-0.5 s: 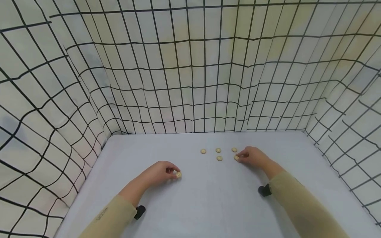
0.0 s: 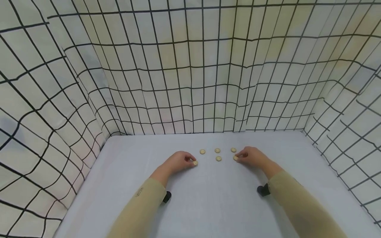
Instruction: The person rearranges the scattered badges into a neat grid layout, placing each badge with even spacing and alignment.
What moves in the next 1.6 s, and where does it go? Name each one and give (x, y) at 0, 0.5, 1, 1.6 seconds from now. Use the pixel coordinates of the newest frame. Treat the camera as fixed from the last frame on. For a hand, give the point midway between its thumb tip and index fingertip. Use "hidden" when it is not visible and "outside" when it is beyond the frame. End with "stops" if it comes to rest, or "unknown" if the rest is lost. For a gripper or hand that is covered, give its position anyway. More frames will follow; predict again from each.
small round pale yellow badge: (195, 163) (201, 159) stops
left hand: (188, 162) (194, 159) stops

